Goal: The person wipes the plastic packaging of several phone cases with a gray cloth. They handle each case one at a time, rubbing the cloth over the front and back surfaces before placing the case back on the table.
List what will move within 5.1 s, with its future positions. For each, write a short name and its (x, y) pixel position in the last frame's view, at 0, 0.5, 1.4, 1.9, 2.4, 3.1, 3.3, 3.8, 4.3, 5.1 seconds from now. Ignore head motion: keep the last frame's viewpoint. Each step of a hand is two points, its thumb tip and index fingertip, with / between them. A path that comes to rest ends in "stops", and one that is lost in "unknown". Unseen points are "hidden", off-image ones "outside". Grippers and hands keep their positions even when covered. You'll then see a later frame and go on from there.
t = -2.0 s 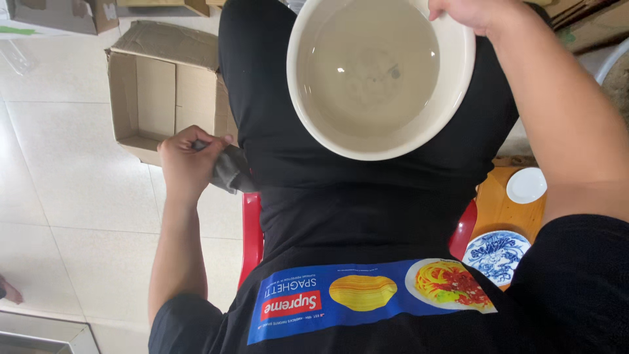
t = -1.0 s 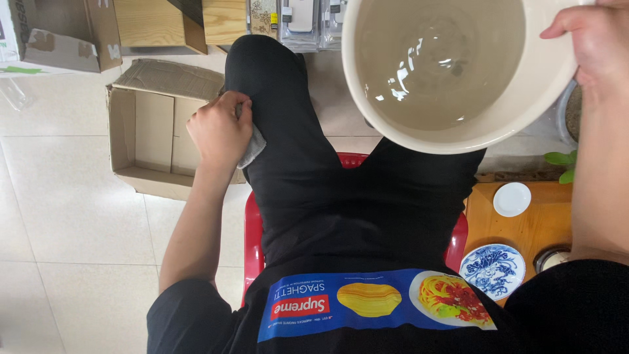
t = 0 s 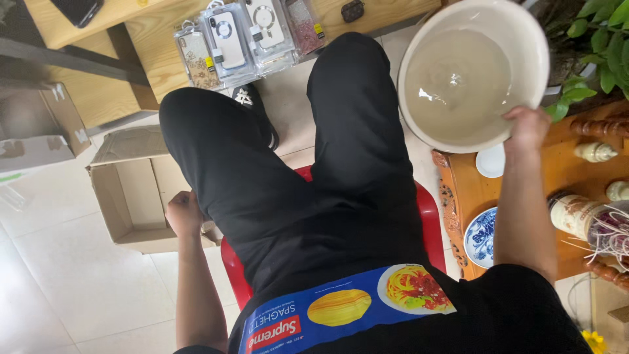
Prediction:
white plastic basin: (473, 76) (441, 79) (448, 64) stops
gray cloth: hidden hidden (170, 189) (168, 178) (167, 180) (121, 188) (65, 169) (193, 129) (255, 74) (264, 70)
left hand: (194, 196)/(199, 207) (187, 202)/(192, 197) (182, 184)/(180, 181) (153, 176)/(151, 174) (150, 183)/(149, 179) (92, 198)/(83, 190) (67, 207)/(24, 190) (194, 154)/(139, 114) (243, 118)/(214, 97) (225, 118)/(221, 87)
right hand: (506, 118)/(510, 110) (443, 127)/(457, 128) (433, 102)/(434, 112) (365, 137)/(353, 115) unknown

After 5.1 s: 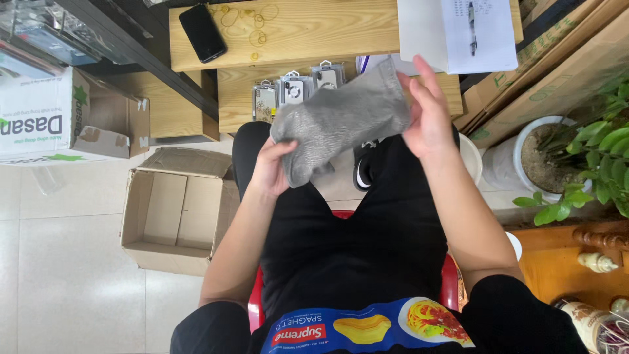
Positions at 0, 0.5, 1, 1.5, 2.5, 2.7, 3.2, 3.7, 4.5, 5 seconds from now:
gray cloth: (339, 120) (318, 82) (338, 40) (331, 61) (323, 68) (330, 59) (345, 70) (322, 74) (319, 64) (307, 56)
left hand: (297, 147)/(300, 125) (295, 102)/(291, 73) (282, 32)/(286, 24) (266, 90)/(278, 57) (321, 59)/(306, 54) (313, 56)/(301, 34) (342, 84)/(341, 52) (322, 64)/(321, 61) (290, 50)/(277, 42) (261, 30)/(255, 38)
right hand: (405, 91)/(401, 75) (360, 75)/(357, 55) (398, 21)/(395, 13) (389, 47)/(385, 40) (343, 66)/(341, 63) (352, 62)/(351, 59) (344, 72)/(344, 48) (333, 81)/(334, 74) (359, 75)/(360, 70) (365, 73)/(369, 76)

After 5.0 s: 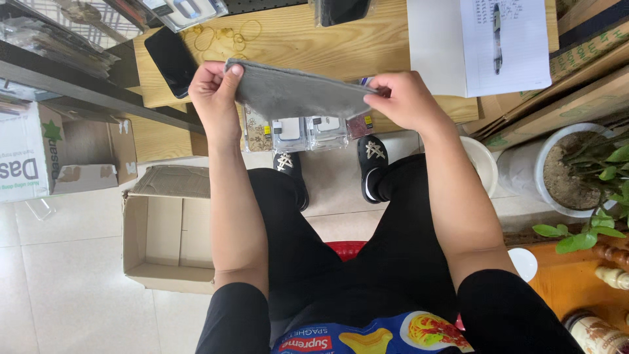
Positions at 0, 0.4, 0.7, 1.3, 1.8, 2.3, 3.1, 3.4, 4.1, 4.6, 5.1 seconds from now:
gray cloth: (298, 92) (323, 78) (324, 77) (334, 76) (336, 83) (339, 83) (334, 83) (332, 94) (315, 113) stops
left hand: (240, 70)/(234, 80) (249, 75)/(247, 72) (250, 72)/(249, 82) (271, 73)/(266, 83) (332, 89)/(327, 87) (337, 94)/(330, 86) (326, 96)/(321, 84) (316, 103)/(319, 94) (292, 108)/(293, 98) (304, 110)/(304, 101) (290, 109)/(293, 101)
right hand: (368, 103)/(373, 107) (398, 67)/(407, 57) (403, 61)/(417, 62) (401, 51)/(412, 56) (348, 88)/(352, 84) (342, 94)/(344, 91) (348, 107)/(336, 91) (341, 111)/(343, 96) (353, 106)/(354, 105) (355, 115)/(343, 122) (347, 109)/(347, 107)

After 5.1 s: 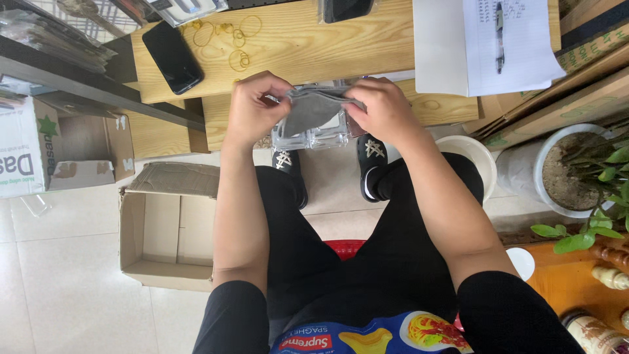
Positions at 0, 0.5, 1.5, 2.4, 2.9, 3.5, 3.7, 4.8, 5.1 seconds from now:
gray cloth: (314, 106) (317, 103) (338, 122) (324, 89) (328, 85) (344, 82) (343, 89) (330, 94) (332, 58)
left hand: (289, 107)/(292, 98) (288, 101)/(285, 93) (331, 104)/(324, 107) (284, 68)/(287, 81) (283, 70)/(286, 84) (304, 82)/(298, 96) (309, 85)/(296, 95) (306, 69)/(299, 82) (312, 36)/(304, 42)
right hand: (347, 107)/(347, 106) (348, 105)/(354, 86) (341, 116)/(341, 104) (362, 97)/(355, 69) (375, 73)/(366, 59) (386, 69)/(380, 63) (382, 68)/(374, 54) (347, 83)/(346, 75) (347, 40)/(352, 26)

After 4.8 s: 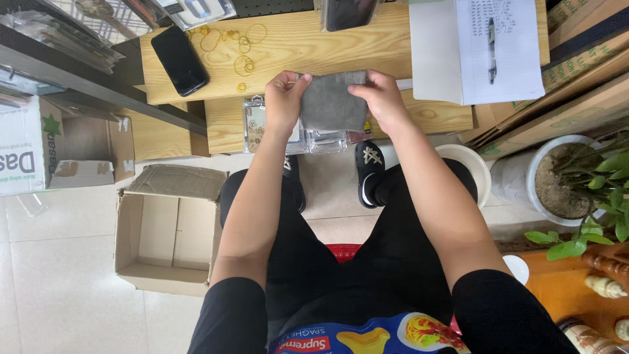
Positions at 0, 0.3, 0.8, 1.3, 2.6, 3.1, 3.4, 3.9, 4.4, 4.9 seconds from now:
gray cloth: (332, 100) (335, 67) (329, 68) (327, 64) (328, 77) (323, 75) (327, 64) stops
left hand: (310, 76)/(303, 88) (316, 46)/(309, 52) (320, 56)/(322, 39) (317, 66)/(309, 35) (325, 71)/(324, 61) (273, 70)/(271, 50) (272, 59)/(262, 29) (323, 67)/(312, 40) (321, 65)/(305, 36) (307, 70)/(292, 42)
right hand: (348, 91)/(347, 83) (349, 51)/(354, 38) (332, 56)/(338, 43) (330, 88)/(339, 51) (331, 74)/(322, 73) (373, 53)/(369, 64) (384, 44)/(388, 36) (318, 68)/(315, 48) (340, 62)/(352, 39) (328, 79)/(331, 49)

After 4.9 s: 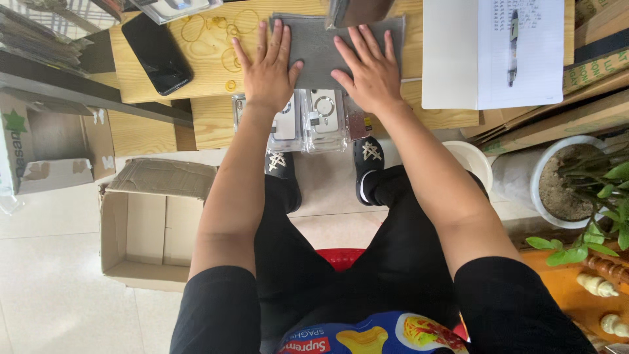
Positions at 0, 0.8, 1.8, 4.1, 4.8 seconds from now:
gray cloth: (332, 53) (338, 65) (343, 42) (376, 49) (377, 49)
left hand: (306, 62)/(289, 27) (271, 51)/(267, 49) (339, 51)/(330, 22) (322, 51)/(329, 41) (335, 69)/(344, 45)
right hand: (330, 73)/(334, 37) (415, 41)/(416, 32) (332, 51)/(332, 30) (394, 18)/(402, 16) (399, 24)/(410, 3)

